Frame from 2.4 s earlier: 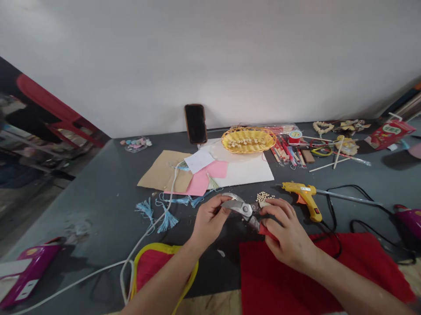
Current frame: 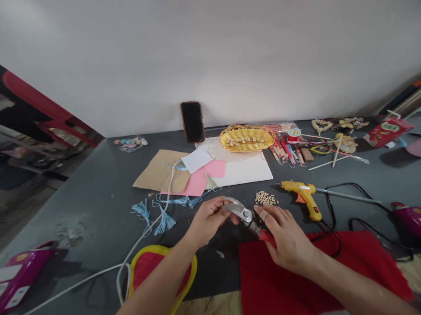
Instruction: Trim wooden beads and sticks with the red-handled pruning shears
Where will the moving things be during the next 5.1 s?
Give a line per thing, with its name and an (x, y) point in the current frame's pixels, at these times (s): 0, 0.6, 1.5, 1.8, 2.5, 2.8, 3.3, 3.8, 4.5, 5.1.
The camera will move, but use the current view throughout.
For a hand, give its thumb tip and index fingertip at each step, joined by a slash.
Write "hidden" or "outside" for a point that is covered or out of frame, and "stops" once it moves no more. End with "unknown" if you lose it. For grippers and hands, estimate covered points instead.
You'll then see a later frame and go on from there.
red-handled pruning shears: (251, 220) (251, 221) (251, 221) (251, 221) (251, 221) (251, 224) (252, 221) (251, 221) (257, 209) (272, 200)
short wooden stick: hidden hidden (232, 207) hidden hidden hidden hidden (234, 210) (235, 204) (227, 198)
left hand: (236, 208)/(235, 214) (235, 211)/(227, 213) (234, 210)/(228, 213) (235, 211)/(229, 213) (235, 209)/(234, 214) (235, 212)/(233, 216) (234, 209)/(236, 215) (236, 209)/(235, 218) (237, 204)/(236, 208) (229, 199)/(230, 201)
right hand: (270, 237)/(253, 210) (269, 236)/(252, 208) (269, 237)/(252, 209) (270, 240)/(252, 210) (269, 237)/(252, 208) (269, 242)/(252, 212) (268, 236)/(252, 208) (267, 238)/(252, 215) (268, 219)/(265, 216) (273, 223)/(264, 204)

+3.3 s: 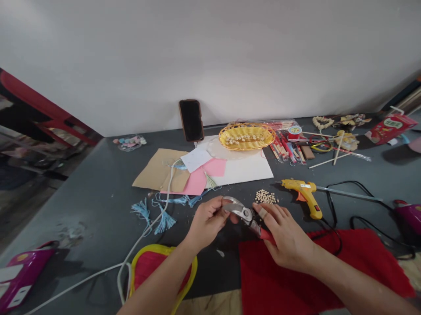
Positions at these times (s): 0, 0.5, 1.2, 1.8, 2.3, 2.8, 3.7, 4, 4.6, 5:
red-handled pruning shears: (252, 220) (251, 220) (257, 208) (272, 199) (255, 215) (254, 216) (255, 220) (255, 222) (255, 224) (254, 218)
short wooden stick: hidden (233, 209) (235, 203) (226, 197) (231, 200) (233, 200) (234, 203) hidden hidden hidden
left hand: (234, 208)/(235, 214) (235, 209)/(235, 217) (237, 203)/(236, 207) (228, 198)/(230, 200) (232, 203)/(233, 204) (235, 204)/(235, 206) (236, 205)/(237, 211) (236, 205)/(237, 217) (236, 207)/(234, 218) (234, 206)/(233, 210)
right hand: (269, 235)/(253, 207) (268, 236)/(252, 214) (268, 218)/(265, 215) (273, 222)/(264, 203) (273, 226)/(261, 224) (272, 227)/(258, 224) (270, 232)/(255, 205) (271, 236)/(253, 209) (271, 237)/(253, 210) (271, 231)/(254, 204)

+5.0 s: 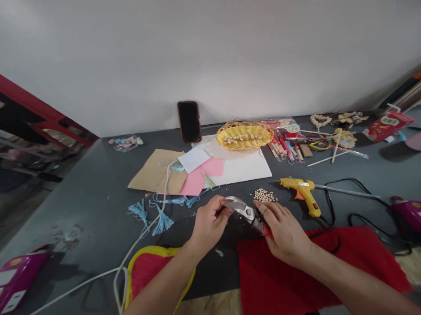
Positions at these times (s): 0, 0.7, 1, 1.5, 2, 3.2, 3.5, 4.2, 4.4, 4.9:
red-handled pruning shears: (253, 218) (254, 222) (254, 222) (255, 222) (254, 223) (254, 220) (254, 221) (253, 226) (252, 222) (258, 203)
left hand: (232, 206)/(232, 210) (235, 209)/(233, 215) (235, 209)/(230, 216) (237, 209)/(234, 213) (237, 211)/(229, 215) (238, 209)/(233, 213) (236, 210)/(228, 215) (237, 215)/(231, 220) (238, 211)/(232, 215) (236, 206)/(230, 211)
right hand: (270, 230)/(253, 203) (270, 235)/(251, 210) (271, 233)/(252, 205) (271, 236)/(253, 209) (270, 233)/(251, 206) (272, 234)/(253, 208) (271, 232)/(252, 205) (267, 236)/(249, 216) (266, 232)/(249, 211) (266, 215)/(260, 211)

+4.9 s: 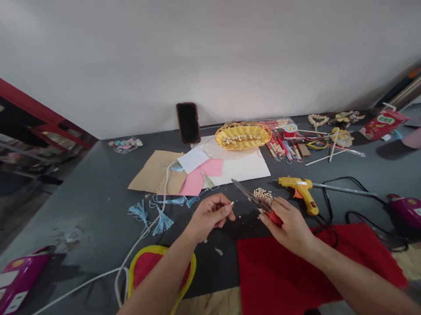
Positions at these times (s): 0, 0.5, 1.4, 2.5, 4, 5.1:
red-handled pruning shears: (257, 202) (251, 212) (250, 213) (250, 218) stops
short wooden stick: (232, 204) (224, 199) (226, 198) hidden hidden hidden
left hand: (235, 205)/(229, 210) (227, 201)/(224, 204) (228, 202)/(227, 202) (230, 206)/(231, 209) stops
right hand: (264, 214)/(259, 210) (260, 226)/(259, 227) (265, 222)/(253, 216) (268, 233)/(249, 206) stops

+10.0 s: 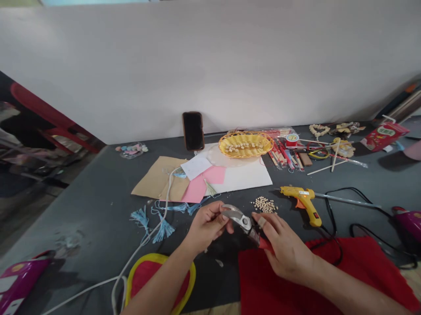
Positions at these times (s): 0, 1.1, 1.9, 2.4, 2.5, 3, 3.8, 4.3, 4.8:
red-handled pruning shears: (250, 228) (250, 229) (251, 230) (251, 232) (250, 231) (251, 230) (252, 226) (257, 210) (268, 199)
left hand: (232, 214)/(230, 220) (234, 214)/(230, 217) (234, 213)/(233, 218) (233, 213)/(230, 221) (234, 213)/(231, 219) (234, 213)/(231, 220) (237, 212)/(232, 220) (231, 206)/(227, 211) (231, 207)/(229, 210)
right hand: (268, 247)/(250, 217) (268, 248)/(251, 217) (267, 250)/(251, 217) (265, 253)/(250, 221) (265, 250)/(251, 220) (265, 252)/(250, 221) (265, 245)/(250, 219) (264, 226)/(267, 229) (273, 221)/(274, 213)

